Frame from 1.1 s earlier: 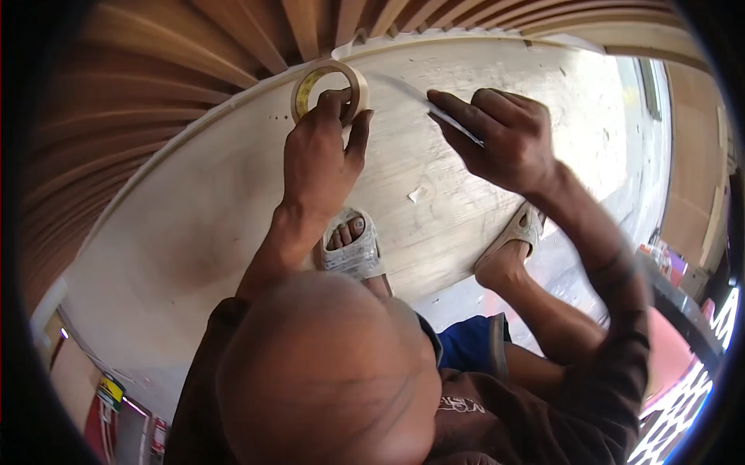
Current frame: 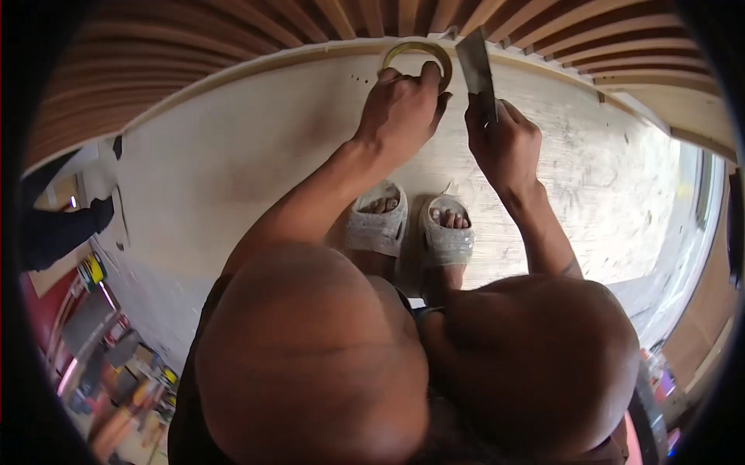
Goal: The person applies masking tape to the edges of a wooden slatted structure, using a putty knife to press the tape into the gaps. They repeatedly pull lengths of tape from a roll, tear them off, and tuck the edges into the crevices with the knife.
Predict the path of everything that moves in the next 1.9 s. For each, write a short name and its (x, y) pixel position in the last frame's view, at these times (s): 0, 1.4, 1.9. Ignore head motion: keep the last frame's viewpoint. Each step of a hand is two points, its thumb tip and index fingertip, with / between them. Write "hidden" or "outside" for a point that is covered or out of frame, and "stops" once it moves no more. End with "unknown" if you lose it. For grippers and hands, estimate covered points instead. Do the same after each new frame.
roll of masking tape: (417, 69) (416, 91) (412, 91)
metal putty knife: (481, 84) (478, 72) (476, 67)
left hand: (444, 95)/(431, 84) (440, 127)/(429, 109) (442, 128)/(428, 105)
right hand: (473, 103)/(476, 100) (465, 83)/(472, 98) (461, 77)/(471, 93)

